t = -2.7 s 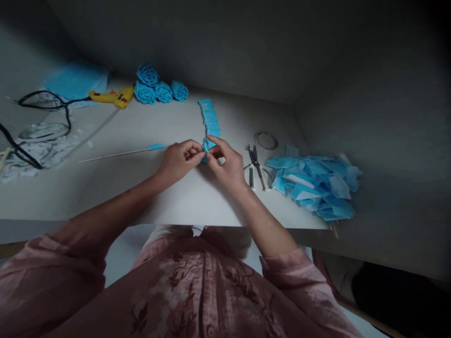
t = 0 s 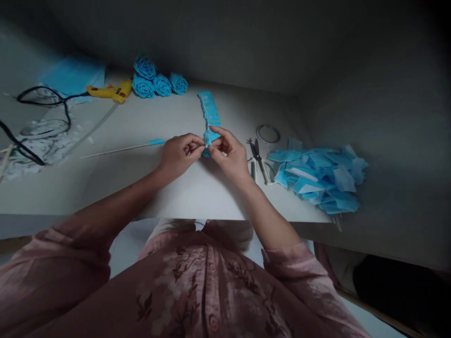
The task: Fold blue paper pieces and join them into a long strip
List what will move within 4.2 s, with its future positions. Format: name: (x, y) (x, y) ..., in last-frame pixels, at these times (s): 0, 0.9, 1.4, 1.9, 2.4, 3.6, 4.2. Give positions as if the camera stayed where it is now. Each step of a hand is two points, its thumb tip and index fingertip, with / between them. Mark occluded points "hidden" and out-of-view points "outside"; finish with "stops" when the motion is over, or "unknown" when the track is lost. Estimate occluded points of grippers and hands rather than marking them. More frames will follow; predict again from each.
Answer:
right hand: (204, 146)/(205, 128) (206, 151)/(202, 131) (206, 151)/(204, 130) (205, 147)/(206, 129) (201, 152)/(199, 135) (205, 152)/(203, 131) (202, 150)/(204, 129)

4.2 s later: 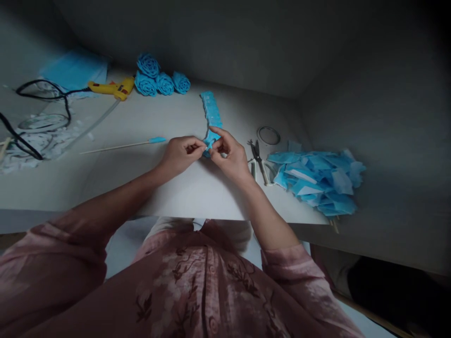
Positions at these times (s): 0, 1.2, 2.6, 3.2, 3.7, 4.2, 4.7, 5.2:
small folded blue paper piece: (210, 141) (218, 133) (214, 142) (213, 143) (214, 141) (212, 145) stops
left hand: (202, 149)/(203, 153) (125, 116)/(132, 121) (211, 133)/(209, 140) (211, 140)/(207, 141) (211, 140)/(209, 143) (210, 143)/(208, 144) stops
right hand: (203, 149)/(206, 129) (219, 135)/(219, 128) (214, 138)/(218, 147) (213, 139)/(216, 146) (213, 136)/(216, 145) (212, 142)/(212, 148) stops

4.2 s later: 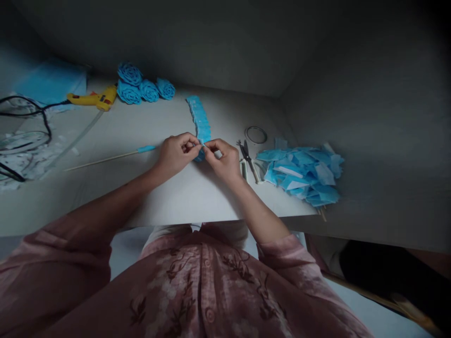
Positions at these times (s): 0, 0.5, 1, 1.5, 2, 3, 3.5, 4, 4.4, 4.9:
left hand: (199, 147)/(197, 148) (196, 148)/(196, 149) (196, 148)/(196, 148) (198, 142)/(195, 146) (201, 149)/(197, 151) (192, 136)/(190, 141) (197, 146)/(199, 148) (197, 146)/(197, 150) (191, 145)/(193, 147) (199, 144)/(195, 148)
right hand: (201, 147)/(201, 152) (202, 148)/(199, 152) (203, 149)/(200, 152) (205, 141)/(207, 146) (202, 145)/(201, 136) (206, 142)/(208, 146) (204, 147)/(203, 151) (203, 149)/(202, 153) (204, 146)/(204, 149) (205, 146)/(204, 146)

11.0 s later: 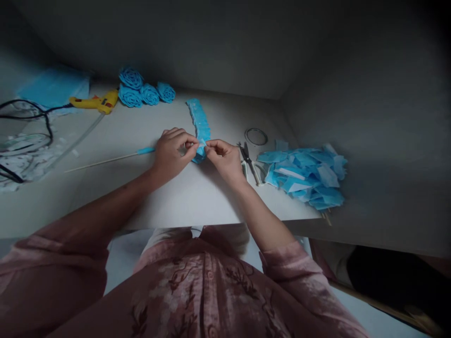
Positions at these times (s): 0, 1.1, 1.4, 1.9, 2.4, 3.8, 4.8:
small folded blue paper piece: (202, 148) (200, 152) (200, 152) (200, 152) (200, 152) (202, 143) (210, 140)
left hand: (195, 145)/(193, 150) (197, 147)/(197, 153) (196, 147)/(197, 153) (197, 147)/(197, 153) (193, 148)/(197, 152) (195, 135)/(195, 141) (206, 137)/(207, 144)
right hand: (203, 147)/(201, 151) (201, 151)/(199, 154) (201, 151)/(199, 154) (200, 150)/(200, 155) (202, 150)/(201, 154) (203, 143)/(206, 147) (211, 140)/(206, 142)

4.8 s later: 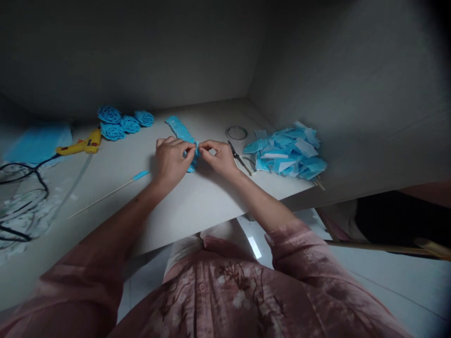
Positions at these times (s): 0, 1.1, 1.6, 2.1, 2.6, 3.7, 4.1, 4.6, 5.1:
small folded blue paper piece: (197, 149) (204, 138) (206, 137) (205, 137) (202, 135) (200, 144) (198, 150) stops
left hand: (192, 148)/(195, 153) (79, 147)/(84, 148) unknown
right hand: (198, 149)/(194, 152) (206, 137)/(205, 139) (208, 136)/(208, 138) (207, 135)/(207, 137) (202, 136)/(205, 134) (201, 144)/(206, 146) (198, 148)/(201, 149) (201, 143)/(206, 144) (199, 145)/(202, 146)

